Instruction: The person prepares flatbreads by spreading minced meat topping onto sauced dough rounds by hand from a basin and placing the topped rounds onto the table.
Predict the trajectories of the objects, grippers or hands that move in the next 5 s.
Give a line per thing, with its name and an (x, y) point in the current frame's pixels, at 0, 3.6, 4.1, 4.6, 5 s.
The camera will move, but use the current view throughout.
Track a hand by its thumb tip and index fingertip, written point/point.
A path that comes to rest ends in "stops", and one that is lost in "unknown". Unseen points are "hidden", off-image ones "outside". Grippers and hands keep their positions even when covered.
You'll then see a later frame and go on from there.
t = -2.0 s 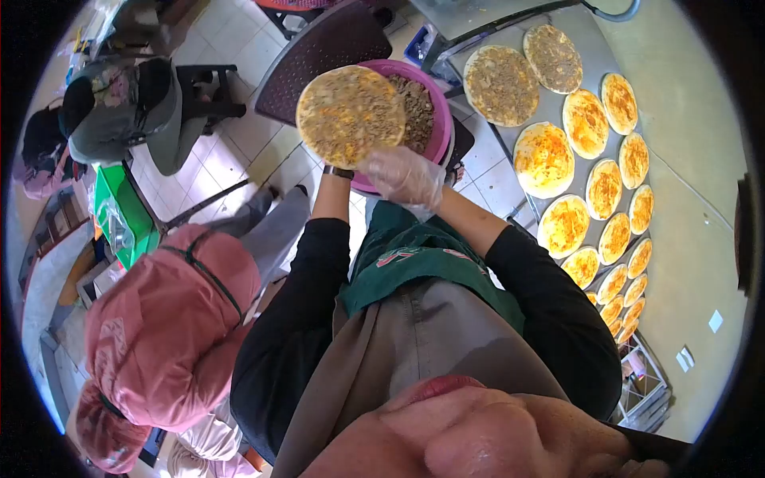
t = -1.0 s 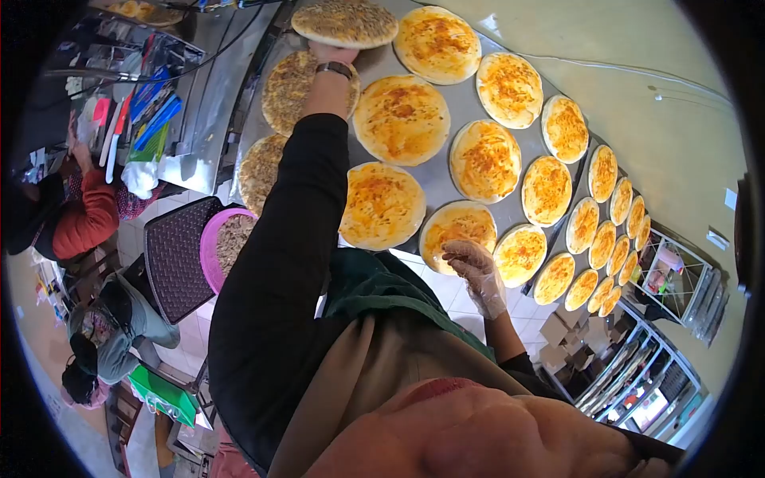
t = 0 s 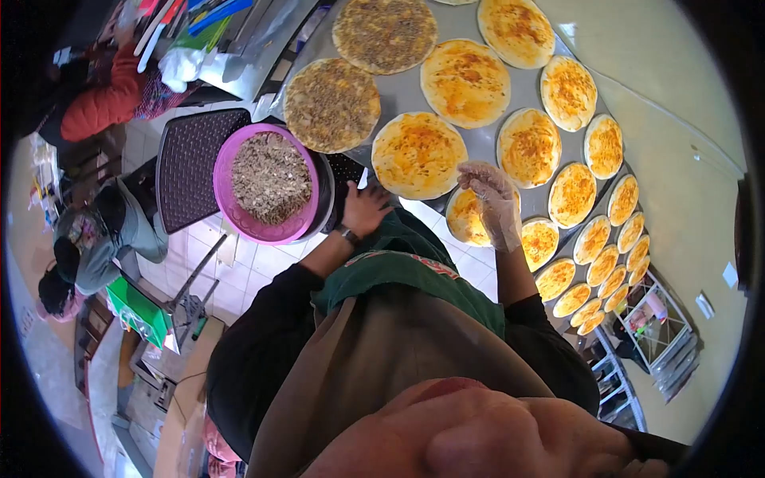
round sauced flatbread: (418, 155) hidden hidden (253, 230) (250, 229)
right hand: (474, 185)/(467, 169) (269, 205)/(267, 192) (243, 232)/(241, 224) (243, 224)/(248, 212) (256, 212)/(266, 195)

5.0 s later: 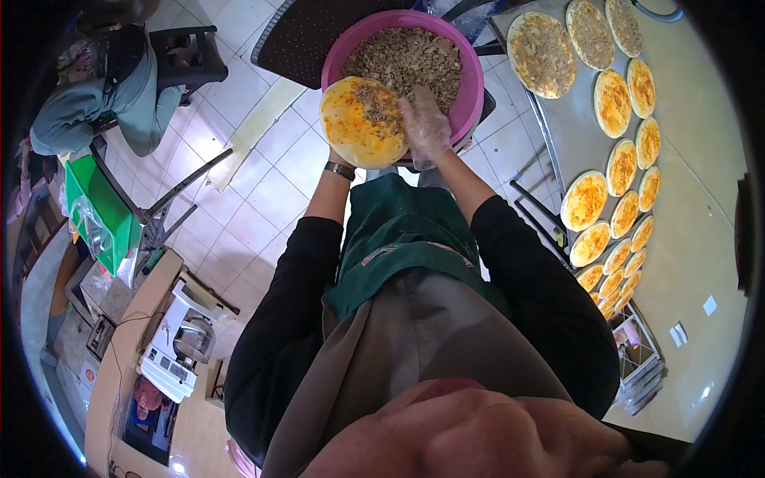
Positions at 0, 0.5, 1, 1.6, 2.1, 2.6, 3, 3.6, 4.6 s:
round sauced flatbread: (363, 122) (373, 117) (343, 125) (371, 115) (371, 125) (374, 127) (391, 122) (333, 122) (355, 119)
left hand: (329, 116)/(353, 102) (328, 118)/(352, 104) (308, 126)/(331, 111) (339, 98)/(361, 88) (338, 110)/(361, 98) (338, 111)/(366, 98) (363, 103)/(395, 101) (307, 124)/(330, 110) (327, 114)/(350, 101)
right hand: (405, 100)/(417, 90) (429, 81)/(404, 89) (379, 116)/(394, 97) (403, 96)/(398, 82) (396, 126)/(412, 99) (368, 102)/(375, 69) (440, 75)/(412, 80) (380, 123)/(379, 110) (376, 128)/(380, 99)

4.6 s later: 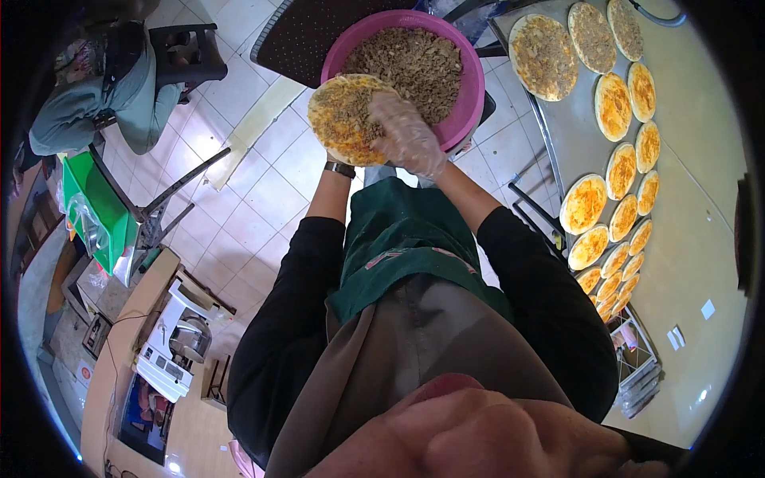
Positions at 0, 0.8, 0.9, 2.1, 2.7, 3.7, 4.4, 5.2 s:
round sauced flatbread: (355, 119) hidden hidden hidden hidden hidden (398, 125) hidden
right hand: (377, 129)/(381, 99) (425, 85)/(410, 93) (415, 84)/(409, 86) (401, 106)/(397, 93) (390, 112)/(392, 84) (395, 125)/(396, 117) (391, 101)/(376, 97) (409, 94)/(406, 77)

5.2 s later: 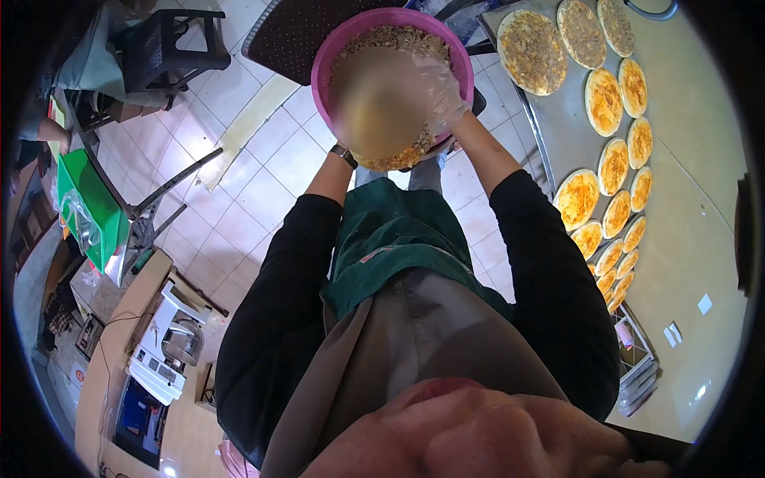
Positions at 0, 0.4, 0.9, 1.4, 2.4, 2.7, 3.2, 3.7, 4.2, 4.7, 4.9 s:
round sauced flatbread: hidden hidden hidden hidden (354, 101) (360, 97) (448, 107) (545, 128) (566, 130) stops
round sauced flatbread: (604, 102) (604, 102) (604, 102) (604, 102) (604, 102) (604, 102) (604, 102) (609, 102) (606, 98) (613, 105) (613, 115)
right hand: (395, 87)/(393, 71) (400, 120)/(400, 116) (404, 93)/(404, 88) (352, 101)/(352, 98) (408, 118)/(414, 121) (398, 132)/(405, 128) (590, 146)/(578, 133) (618, 155)/(607, 127) (620, 119)/(617, 105) (625, 112)/(620, 98) (625, 118)/(618, 104)

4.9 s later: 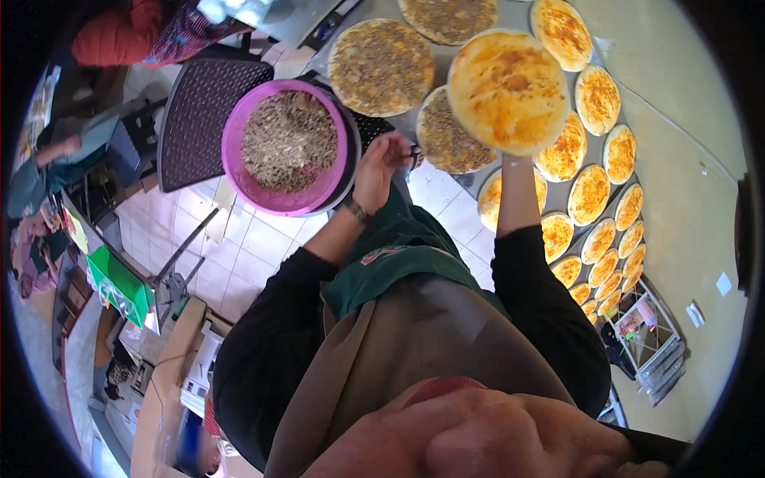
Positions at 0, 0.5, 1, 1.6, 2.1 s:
right hand: (528, 89)/(511, 75) (299, 140)/(299, 130) (305, 154)/(309, 141) (283, 166)/(278, 157) (271, 172)/(273, 155)

